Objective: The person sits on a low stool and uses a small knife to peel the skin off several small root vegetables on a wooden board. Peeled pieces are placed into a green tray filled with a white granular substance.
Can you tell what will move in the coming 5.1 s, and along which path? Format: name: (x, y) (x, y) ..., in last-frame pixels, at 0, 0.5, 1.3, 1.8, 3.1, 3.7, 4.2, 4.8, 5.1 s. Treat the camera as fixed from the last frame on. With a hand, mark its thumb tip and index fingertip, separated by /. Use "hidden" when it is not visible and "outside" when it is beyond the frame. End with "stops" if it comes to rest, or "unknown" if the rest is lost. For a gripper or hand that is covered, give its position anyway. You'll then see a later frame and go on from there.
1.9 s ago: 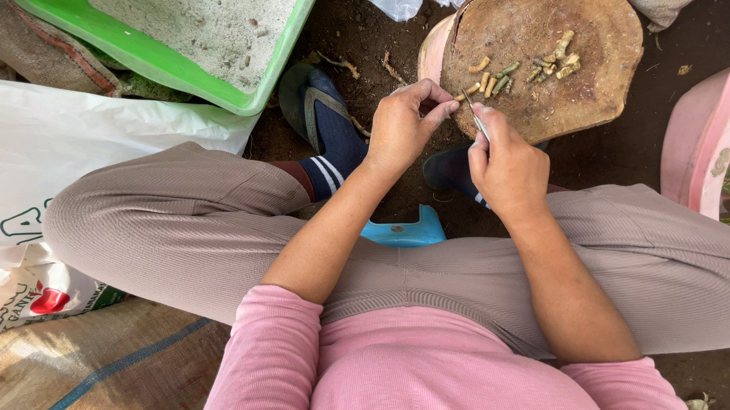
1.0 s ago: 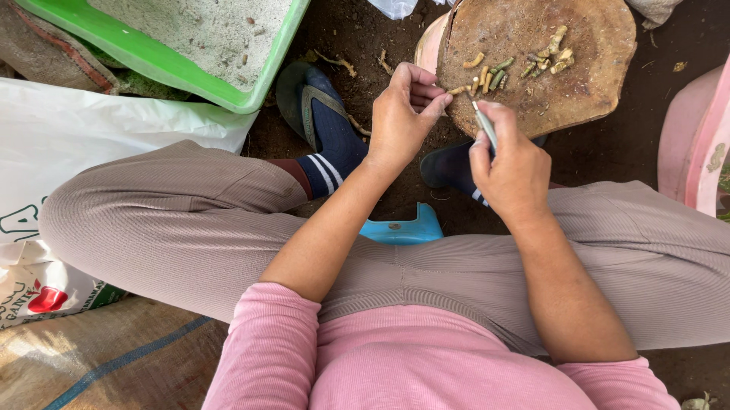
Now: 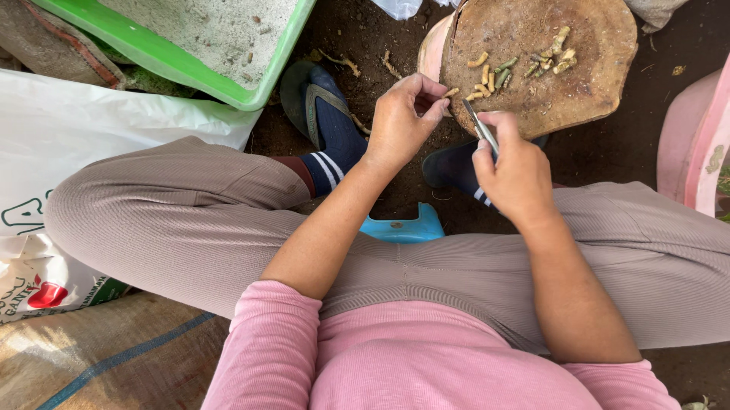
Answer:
small utility knife with blue end: (481, 128) (591, 78) (625, 49) (649, 54) (634, 50) (630, 56) (614, 59) (642, 68) (639, 71)
short thin tan root: (451, 93) (464, 70) hidden hidden hidden hidden hidden hidden hidden
handful of cut root pieces: (525, 65) (525, 65) (532, 62) hidden outside outside outside outside outside
left hand: (446, 104)/(440, 95) (474, 92)/(460, 56) (533, 114)/(552, 1) (534, 73)/(534, 46) outside (485, 72)/(496, 42) (431, 2)/outside (261, 2)/outside outside
right hand: (481, 141)/(485, 114) (583, 98)/(601, 71) (595, 69)/(599, 45) (617, 67)/(625, 52) (605, 67)/(611, 46) (601, 71)/(607, 52) (586, 67)/(591, 50) (608, 76)/(608, 67) (609, 82)/(608, 75)

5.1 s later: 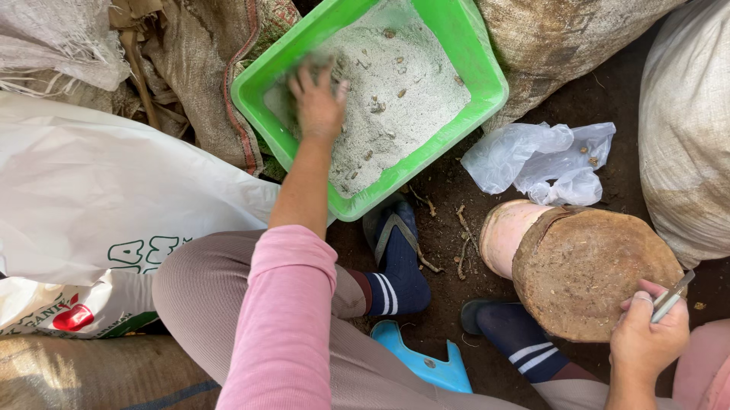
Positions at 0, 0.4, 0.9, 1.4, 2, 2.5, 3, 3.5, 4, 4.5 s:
small utility knife with blue end: (668, 298) (670, 298) (656, 288) (657, 292) (596, 303) (631, 339) (628, 336) (626, 343) (629, 343) (604, 341)
handful of cut root pieces: (331, 80) (341, 97) (356, 115) stops
thin root with knobby yellow tip: (423, 200) (423, 200) (423, 200) (474, 215) (561, 240) (608, 318) (591, 314) (596, 302) (591, 313) (557, 263)
left hand: (346, 86)/(330, 59) (383, 119)/(387, 106) (357, 144)/(349, 118) (439, 196)/(439, 191) (540, 248)/(554, 240) (579, 313)/(584, 308) (575, 305)/(576, 303) (571, 293)/(577, 286) (574, 300)/(585, 296) (535, 269)/(540, 258)
right hand: (641, 296)/(641, 290) (642, 294)/(642, 286) (634, 286)/(632, 277) (630, 288)/(642, 277) (574, 297)/(579, 270) (616, 321)/(606, 301) (605, 312)/(602, 310) (583, 311)/(600, 309) (605, 321)/(601, 319) (596, 337)/(607, 312)

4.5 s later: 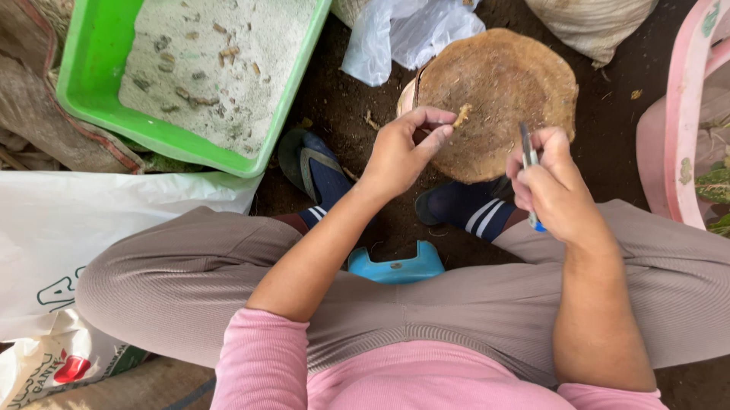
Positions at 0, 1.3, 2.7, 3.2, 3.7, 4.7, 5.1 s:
small utility knife with blue end: (530, 169) (461, 148) (452, 147) (474, 158) (453, 158) stops
thin root with knobby yellow tip: (460, 117) (450, 130) (442, 130) (436, 135) (429, 140) (442, 142) (449, 151)
left hand: (447, 135)/(450, 122) (440, 137)/(425, 123) (434, 142)/(419, 125) (441, 148)/(424, 125) (432, 155)/(418, 139) (433, 150)/(440, 150) (444, 159)/(440, 158)
right hand: (521, 168)/(524, 140) (468, 169)/(463, 144) (458, 169)/(455, 140) (477, 172)/(477, 147) (457, 172)/(452, 145) (470, 167)/(466, 141) (462, 172)/(459, 146)

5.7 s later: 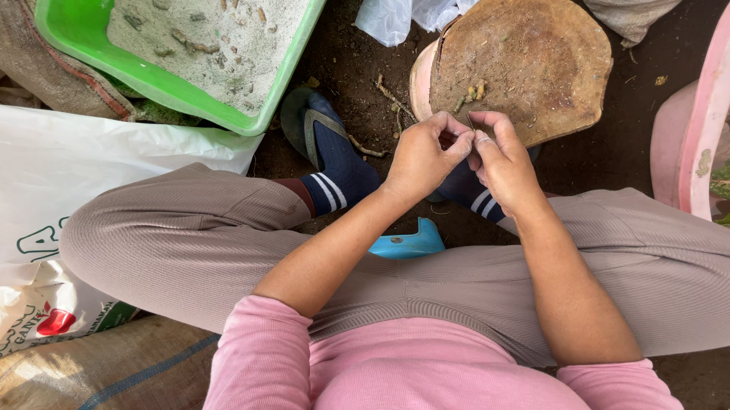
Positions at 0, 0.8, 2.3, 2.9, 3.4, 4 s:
small utility knife with blue end: (496, 81) (528, 17) (434, 103) (511, 111) (519, 124) (538, 127)
long curved brown root: (366, 149) (366, 149) (366, 149) (366, 149) (410, 135) (472, 115)
few small root pieces: (472, 93) hidden (401, 101) hidden hidden hidden
left hand: (471, 138)/(460, 136) (489, 104)/(471, 78) (394, 79)/(417, 77) (374, 136)/(364, 124) (375, 127)/(374, 120) (454, 124)/(466, 122)
right hand: (477, 136)/(469, 118) (512, 34)/(521, 27) (422, 109)/(425, 92) (481, 105)/(475, 86) (505, 126)/(519, 100) (512, 115)/(512, 82)

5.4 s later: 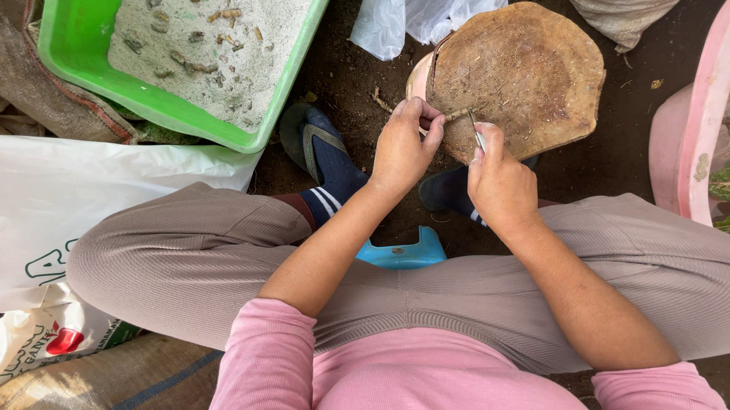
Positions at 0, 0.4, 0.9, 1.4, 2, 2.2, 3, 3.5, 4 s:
small utility knife with blue end: (478, 136) (475, 135) (497, 126) (485, 85) (509, 113) (492, 148) (476, 144) (475, 144) (481, 149)
left hand: (442, 121)/(432, 120) (448, 125)/(437, 122) (450, 121)/(438, 118) (456, 120)/(443, 115) (455, 126)/(447, 114) (457, 128)/(451, 119) (457, 131)/(449, 122) (456, 130)/(448, 122) (447, 132)/(440, 120)
right hand: (475, 154)/(482, 126) (474, 151)/(479, 126) (493, 143)/(505, 109) (477, 107)/(488, 102) (508, 138)/(524, 106) (491, 173)/(499, 134) (477, 170)/(480, 133) stops

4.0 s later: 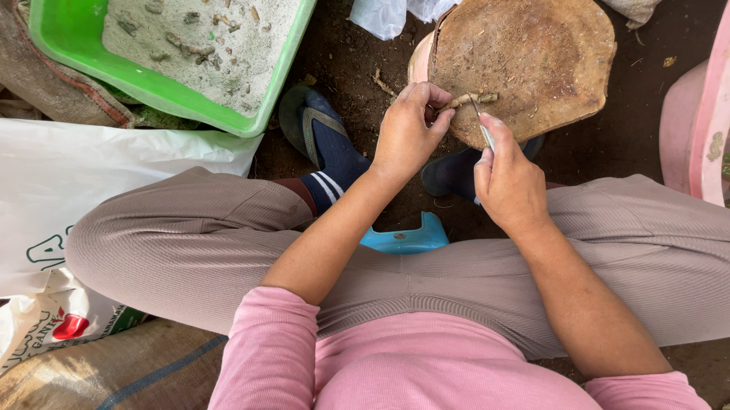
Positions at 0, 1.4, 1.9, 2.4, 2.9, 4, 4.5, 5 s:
small utility knife with blue end: (485, 131) (481, 134) (477, 136) (474, 138) (549, 108) (486, 129) (471, 126) (467, 122)
long curved brown root: (459, 101) (458, 105) (458, 105) (457, 104) (498, 114) (459, 97) (454, 100) (454, 101)
left hand: (450, 113)/(443, 102) (451, 118)/(441, 111) (451, 118)/(440, 111) (451, 117)/(441, 111) (476, 130)/(478, 133) (450, 110)/(440, 104) stops
right hand: (485, 152)/(488, 115) (482, 155)/(483, 118) (479, 156)/(480, 120) (476, 158)/(476, 120) (532, 112)/(522, 95) (488, 150)/(496, 116) (474, 147)/(475, 114) (472, 151)/(473, 118)

